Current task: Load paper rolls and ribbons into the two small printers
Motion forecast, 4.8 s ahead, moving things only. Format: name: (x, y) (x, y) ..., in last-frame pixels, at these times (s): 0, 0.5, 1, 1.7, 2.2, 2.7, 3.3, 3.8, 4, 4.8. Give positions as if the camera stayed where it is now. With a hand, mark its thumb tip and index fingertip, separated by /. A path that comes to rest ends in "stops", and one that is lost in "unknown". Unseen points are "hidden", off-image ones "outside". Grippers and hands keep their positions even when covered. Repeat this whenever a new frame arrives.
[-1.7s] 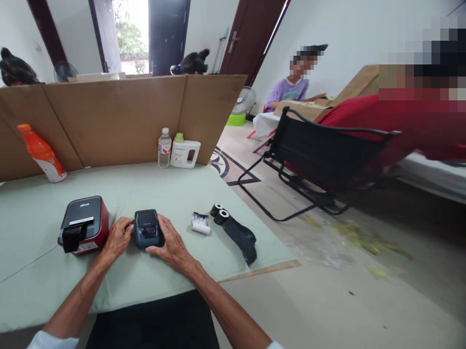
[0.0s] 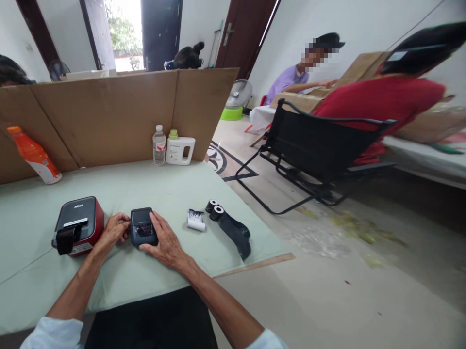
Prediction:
black ribbon cartridge: hidden hidden hidden hidden (143, 227) (143, 227) (143, 227) (143, 219) (142, 217) (174, 189)
left hand: (132, 224)/(130, 221) (131, 225)/(132, 215) (130, 224)/(134, 209) (134, 220)/(137, 209) (133, 208)/(138, 204) (134, 202)/(138, 203) stops

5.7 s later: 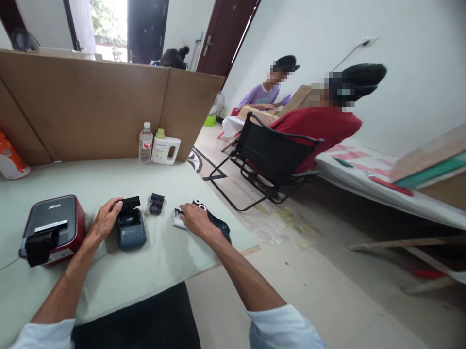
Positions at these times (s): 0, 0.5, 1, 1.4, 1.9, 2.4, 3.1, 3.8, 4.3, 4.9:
white paper roll cartridge: (180, 219) (180, 219) (179, 220) (177, 219) (179, 221) (179, 222) (178, 221) (131, 219) stops
right hand: (183, 215)/(181, 214) (184, 213)/(180, 214) (183, 213)/(180, 215) (181, 210)/(177, 210) (178, 220)/(183, 223) (181, 221)/(186, 223) (179, 224)/(185, 229) (137, 219)/(130, 220) (140, 221)/(127, 220) (135, 220)/(128, 221)

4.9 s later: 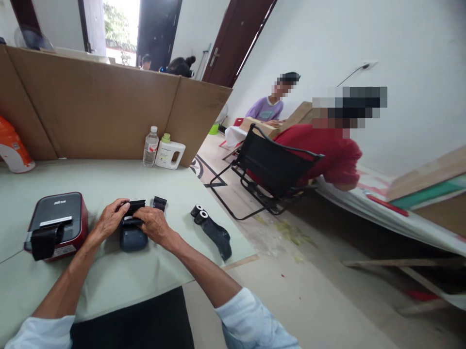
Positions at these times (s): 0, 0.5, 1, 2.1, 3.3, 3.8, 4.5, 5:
small blue printer with black lid: (133, 231) (133, 230) (131, 231) (135, 231) (133, 230) (131, 231) (133, 237) (136, 241)
left hand: (129, 204)/(131, 201) (130, 204)/(131, 201) (129, 206)/(132, 202) (127, 222)/(131, 212) (131, 222)/(130, 210) (130, 222)/(127, 209) (132, 242)/(128, 223) (138, 257)/(131, 229)
right hand: (138, 220)/(131, 220) (138, 221)/(133, 222) (133, 231)/(130, 229) (144, 219)/(138, 207) (132, 235)/(142, 208) (122, 251)/(144, 213) (132, 248)/(145, 221) (136, 256)/(147, 226)

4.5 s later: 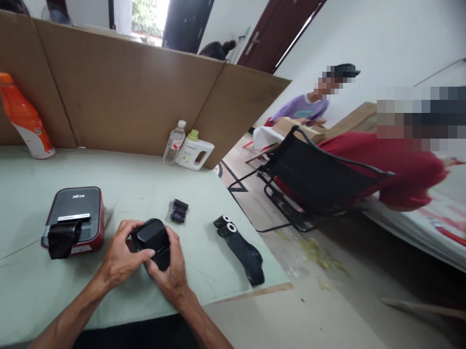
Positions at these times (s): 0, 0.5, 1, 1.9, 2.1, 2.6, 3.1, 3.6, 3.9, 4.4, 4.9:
left hand: (150, 248)/(145, 225) (155, 266)/(149, 233) (153, 267)/(151, 231) (155, 266)/(149, 227) (155, 266)/(149, 228) (157, 265)/(149, 228) (157, 266)/(149, 229) (153, 254)/(150, 228) (149, 247)/(149, 226) (143, 235)/(144, 222) (147, 245)/(147, 222)
right hand: (149, 254)/(165, 226) (153, 265)/(167, 231) (154, 267)/(169, 232) (158, 267)/(167, 234) (158, 266)/(168, 234) (157, 265)/(168, 233) (158, 266)/(170, 234) (156, 261)/(164, 231) (154, 257)/(160, 226) (146, 255)/(156, 222) (144, 262)/(159, 222)

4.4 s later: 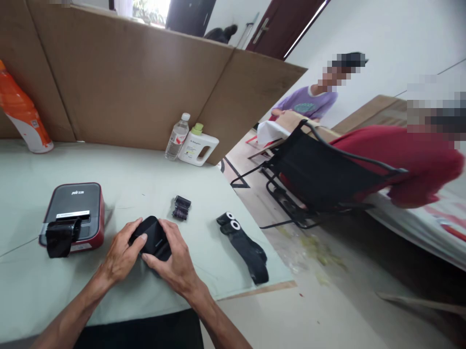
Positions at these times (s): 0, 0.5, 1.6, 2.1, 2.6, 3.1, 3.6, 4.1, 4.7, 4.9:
white paper roll cartridge: hidden hidden hidden hidden hidden hidden (148, 229) (154, 233) (148, 232) (168, 228)
left hand: (144, 232)/(145, 219) (148, 242)/(148, 219) (144, 239)/(139, 217) (143, 239)/(143, 215) (145, 240)/(142, 216) (144, 232)/(140, 214) (137, 217)/(136, 209) stops
right hand: (147, 252)/(158, 219) (145, 259)/(161, 219) (147, 260)/(161, 211) (151, 277)/(171, 234) (156, 268)/(177, 228) (144, 256)/(162, 220) (149, 238)/(144, 228) (160, 220)/(153, 222) (148, 225)/(142, 228) (176, 222)/(167, 222)

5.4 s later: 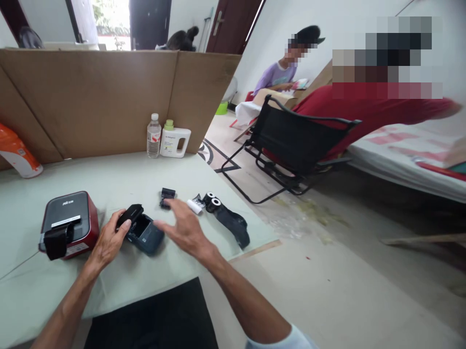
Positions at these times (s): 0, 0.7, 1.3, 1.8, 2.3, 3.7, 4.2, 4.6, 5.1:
small blue printer with black lid: (143, 232) (137, 228) (142, 223) (135, 230) (134, 235) (140, 242) (142, 243) (143, 246) (144, 248)
left hand: (129, 219)/(128, 211) (136, 231)/(134, 215) (131, 227)/(127, 210) (135, 253)/(129, 209) (142, 264)/(124, 211) (139, 269)/(123, 212) (134, 266)/(123, 212) (130, 264)/(124, 214) (129, 263)/(125, 216)
right hand: (158, 219)/(163, 201) (135, 236)/(141, 210) (136, 235)/(148, 210) (133, 248)/(143, 211) (132, 262)/(142, 210) (141, 273)/(150, 209) (143, 277)/(148, 212) (145, 277)/(150, 215) (147, 281)/(154, 218)

